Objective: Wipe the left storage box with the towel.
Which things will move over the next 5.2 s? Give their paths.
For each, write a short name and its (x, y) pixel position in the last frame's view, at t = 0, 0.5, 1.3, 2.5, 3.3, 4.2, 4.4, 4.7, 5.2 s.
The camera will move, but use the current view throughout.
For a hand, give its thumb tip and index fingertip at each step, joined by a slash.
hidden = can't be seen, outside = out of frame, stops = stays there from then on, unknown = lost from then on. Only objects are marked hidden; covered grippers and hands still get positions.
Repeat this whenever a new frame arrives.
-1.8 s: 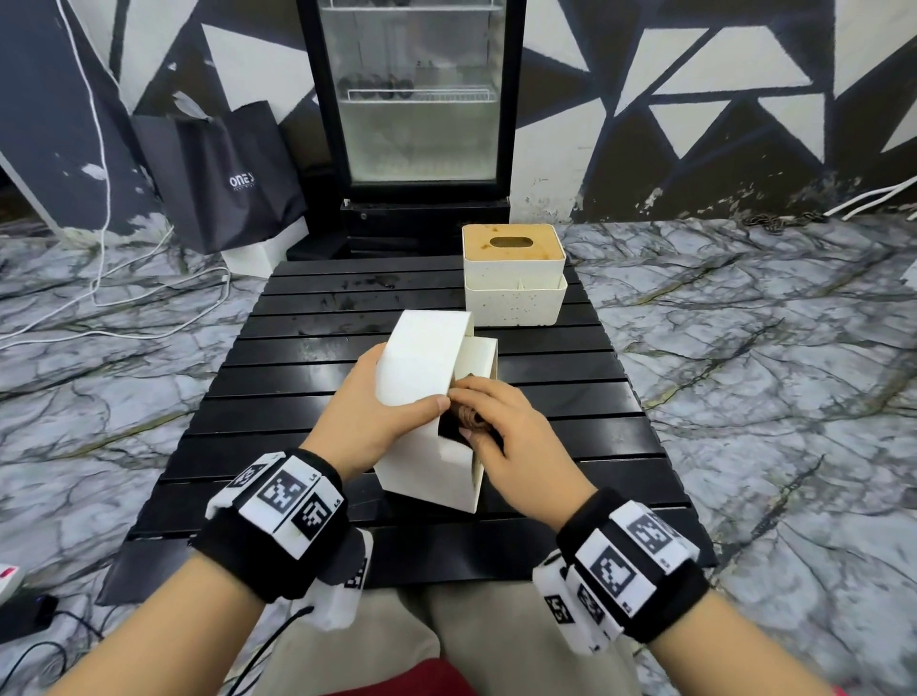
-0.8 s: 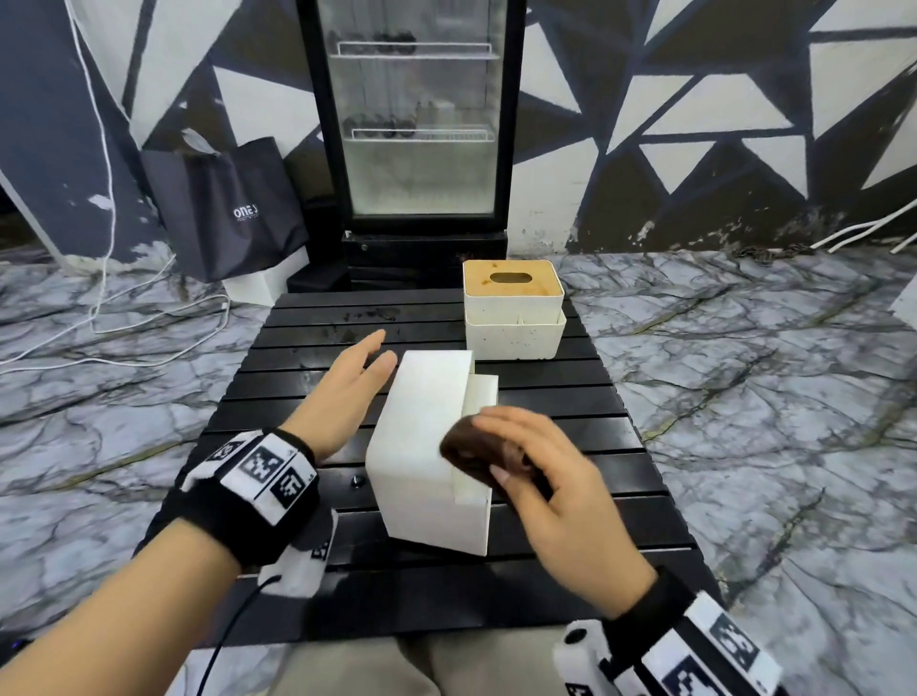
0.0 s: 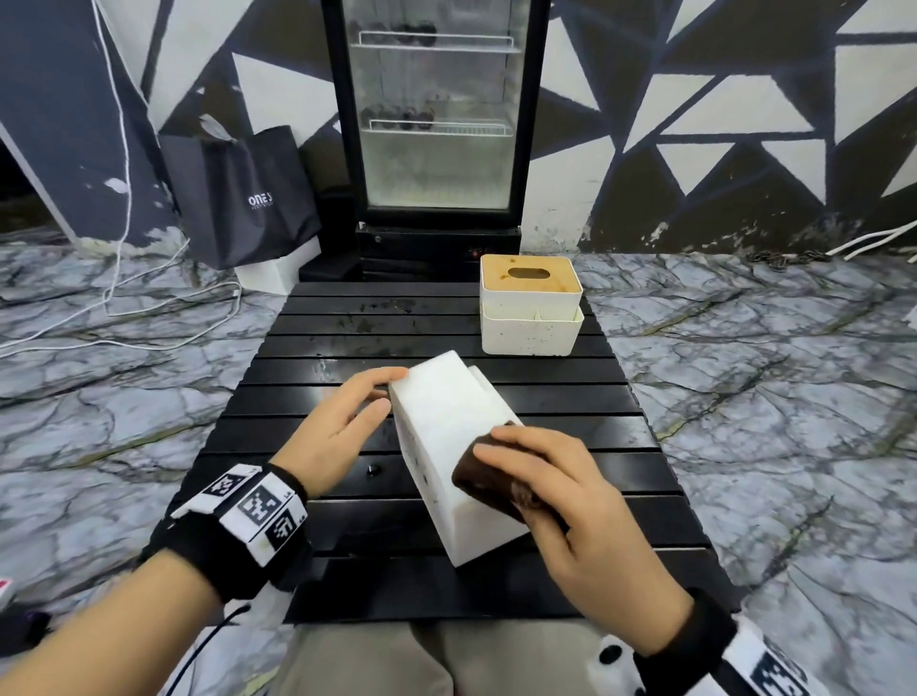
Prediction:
white storage box with wooden lid: (456, 453) (471, 447) (485, 438) (456, 414) stops
dark brown towel: (491, 478) (558, 398) (579, 394) (461, 388) (471, 373) (499, 409) (478, 424) (484, 444) (460, 432)
left hand: (385, 402)/(408, 375) (422, 466)/(416, 390) (465, 445)/(463, 390) (437, 395)/(428, 355) (447, 400)/(423, 357) (433, 396)/(416, 355) stops
right hand: (524, 489)/(485, 444) (569, 408)/(542, 366) (578, 398)/(577, 350) (464, 402)/(461, 355) (476, 385)/(467, 338) (502, 413)/(498, 369) (483, 431)/(477, 386) (484, 451)/(483, 403) (461, 436)/(456, 389)

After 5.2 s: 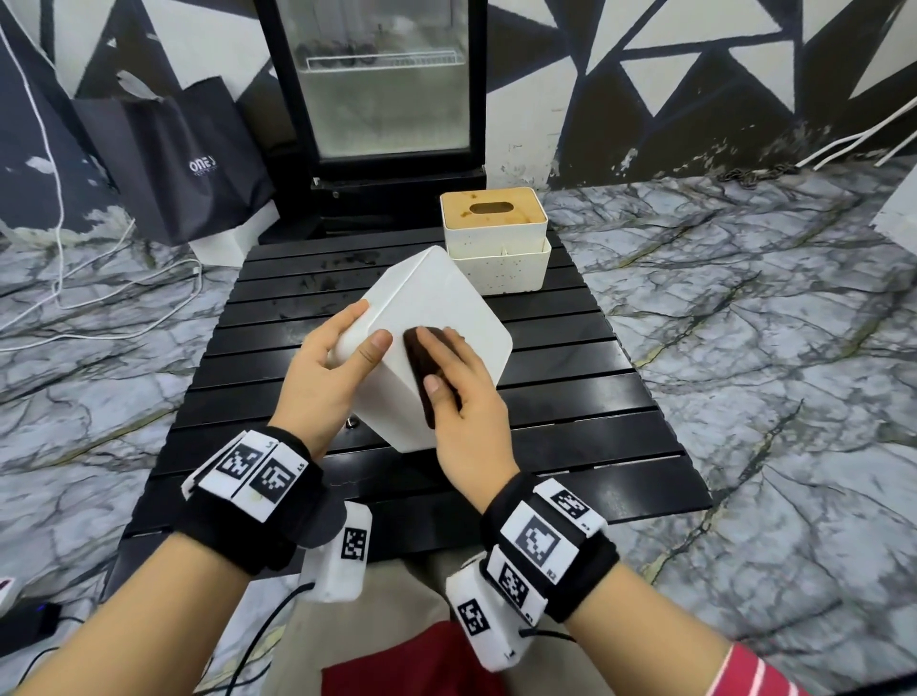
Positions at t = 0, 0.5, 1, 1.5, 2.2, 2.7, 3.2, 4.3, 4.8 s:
white storage box with wooden lid: (421, 350) (425, 349) (416, 351) (419, 351) (439, 369) (467, 369) (467, 370) (427, 400) (429, 426)
dark brown towel: (427, 370) (415, 354) (447, 311) (469, 336) (469, 319) (417, 363) (424, 350) (499, 378) (483, 382)
left hand: (391, 332)/(372, 301) (388, 337)/(374, 299) (385, 333)/(372, 300) (386, 339)/(372, 302) (435, 375)/(417, 311) (475, 418)/(439, 325) (473, 421)/(433, 329) (338, 349)/(317, 322) (452, 408)/(371, 331)
right hand: (429, 374)/(417, 326) (417, 377)/(401, 326) (455, 323)/(438, 282) (480, 344)/(463, 304) (475, 326)/(454, 281) (440, 371)/(398, 347) (448, 365)/(412, 343) (508, 376)/(471, 356) (493, 397)/(474, 369)

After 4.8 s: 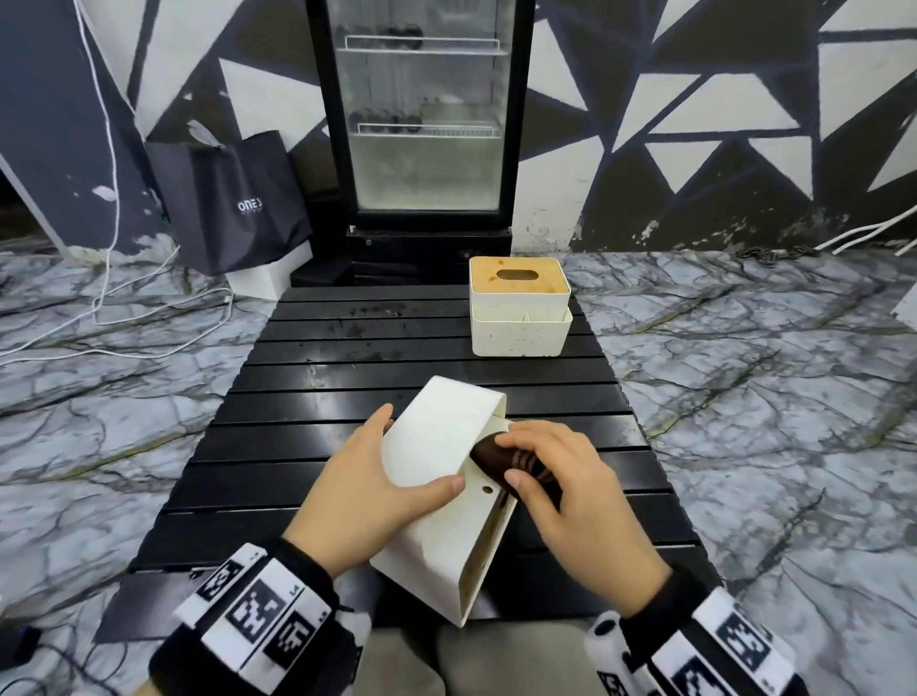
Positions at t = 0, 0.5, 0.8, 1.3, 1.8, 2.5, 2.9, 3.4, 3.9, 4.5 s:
white storage box with wooden lid: (444, 495) (449, 469) (449, 471) (449, 472) (451, 471) (458, 471) (444, 466) (440, 452) (422, 462) (437, 480)
dark brown towel: (503, 459) (498, 430) (493, 432) (489, 427) (492, 438) (571, 499) (621, 510) hidden hidden hidden
left hand: (469, 481)/(396, 392) (464, 446)/(433, 399) (463, 448)/(433, 398) (466, 446)/(435, 399) (472, 444)/(436, 399) (477, 434)/(438, 401) (396, 380)/(433, 355) (372, 385)/(360, 400) (367, 471)/(353, 384) (373, 545)/(371, 452)
right hand: (510, 472)/(494, 443) (511, 445)/(493, 420) (504, 443)/(486, 424) (495, 427)/(478, 408) (502, 453)/(482, 425) (571, 506)/(556, 476) (477, 505)/(454, 475) (510, 450)/(503, 414) (484, 470)/(503, 393) (498, 554)/(501, 458)

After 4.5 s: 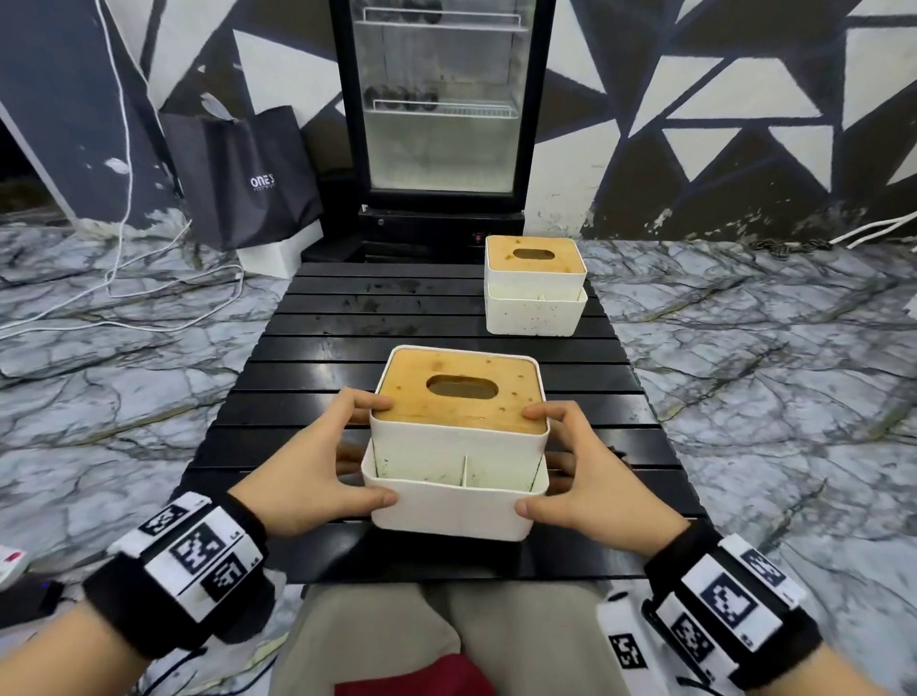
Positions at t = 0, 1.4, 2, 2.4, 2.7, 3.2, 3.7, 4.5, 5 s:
white storage box with wooden lid: (458, 442) (478, 449) (473, 449) (474, 450) (475, 451) (475, 453) (472, 453) (456, 424) (459, 427)
dark brown towel: hidden (582, 474) (524, 398) (513, 420) (512, 404) (514, 405) (514, 400) (497, 439) (480, 431)
left hand: (397, 501)/(396, 413) (462, 438)/(417, 372) (454, 395)/(423, 367) (448, 394)/(425, 365) (446, 393)/(422, 368) (446, 392)/(422, 364) (452, 396)/(428, 367) (419, 390)/(399, 342) (454, 390)/(431, 366)
right hand: (517, 513)/(521, 423) (592, 492)/(554, 466) (520, 410)/(497, 378) (515, 429)/(488, 413) (517, 416)/(490, 398) (517, 419)/(488, 402) (519, 410)/(490, 394) (501, 431)/(470, 408) (480, 448)/(457, 429)

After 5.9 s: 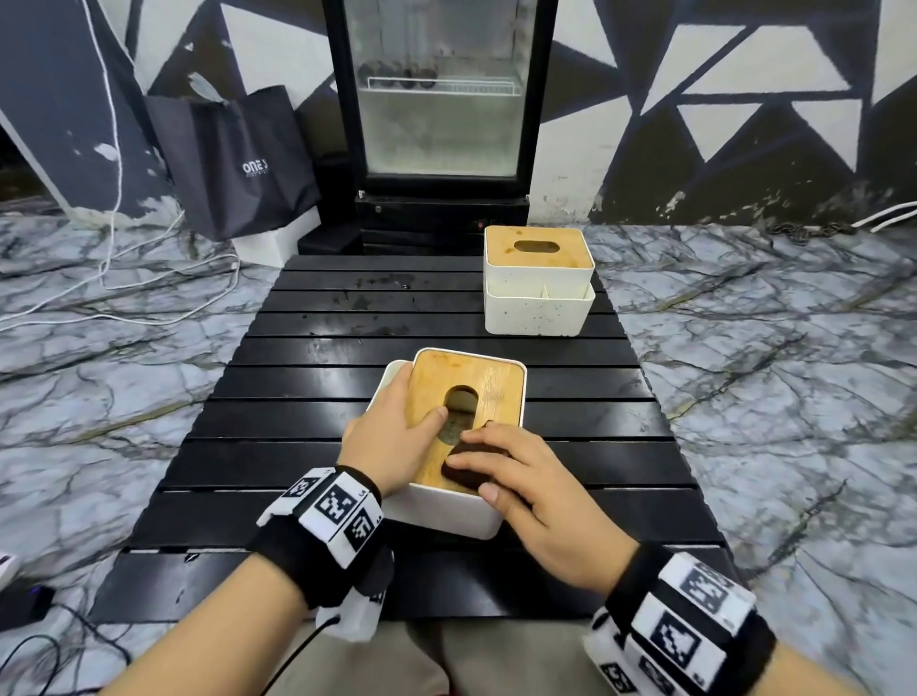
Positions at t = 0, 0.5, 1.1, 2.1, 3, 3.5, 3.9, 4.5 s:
white storage box with wooden lid: (450, 442) (448, 442) (421, 437) (427, 438) (431, 439) (429, 440) (415, 444) (439, 440)
dark brown towel: (470, 466) (487, 376) (485, 460) (467, 400) (461, 447) (469, 397) (471, 406) (458, 490)
left hand: (442, 402)/(419, 360) (446, 406)/(419, 355) (418, 390)/(381, 342) (400, 393)/(367, 344) (401, 394)/(370, 344) (406, 399)/(377, 348) (514, 491)/(463, 403) (387, 461)/(392, 400)
right hand: (481, 480)/(448, 458) (496, 380)/(469, 363) (495, 457)/(457, 437) (477, 406)/(449, 387) (474, 452)/(440, 435) (482, 401)/(450, 383) (483, 409)/(453, 387) (465, 494)/(431, 463)

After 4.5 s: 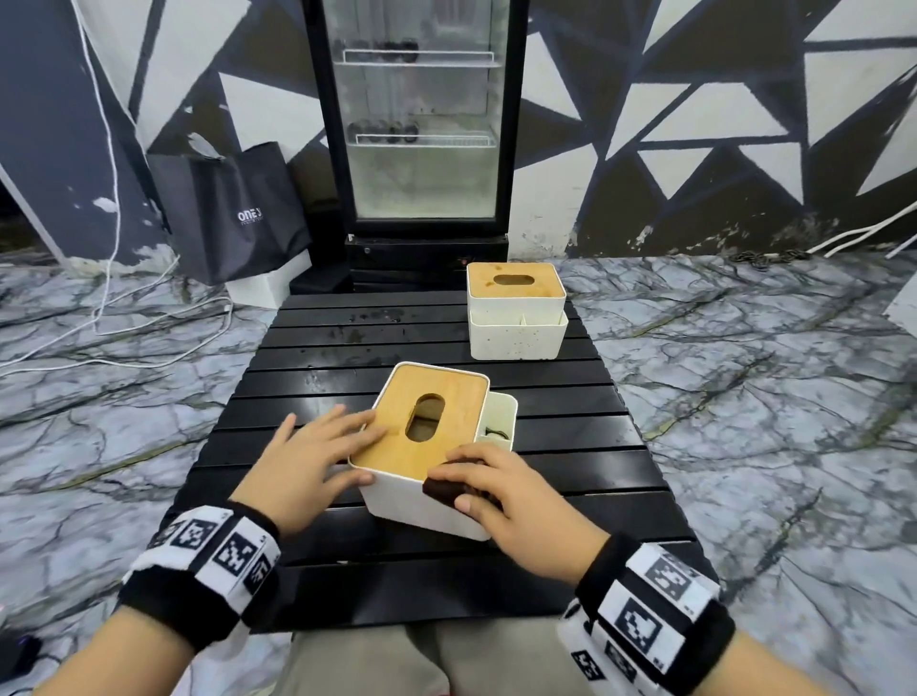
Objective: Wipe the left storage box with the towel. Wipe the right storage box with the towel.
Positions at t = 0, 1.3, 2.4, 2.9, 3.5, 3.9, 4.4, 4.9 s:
white storage box with wooden lid: (431, 449) (429, 447) (339, 333) (333, 309) stops
dark brown towel: (450, 489) (577, 512) stops
left hand: (386, 472)/(388, 418) (505, 498)/(472, 428) (297, 354)/(298, 309) (291, 330)/(297, 291) (289, 332)/(294, 294) (347, 319)/(345, 276) (491, 322)/(494, 279) (483, 328)/(494, 293)
right hand: (456, 496)/(425, 470) (524, 462)/(507, 409) (369, 347)/(366, 315) (359, 322)/(360, 292) (358, 326)/(358, 295) (401, 320)/(396, 283) (543, 333)/(543, 295) (549, 333)/(541, 301)

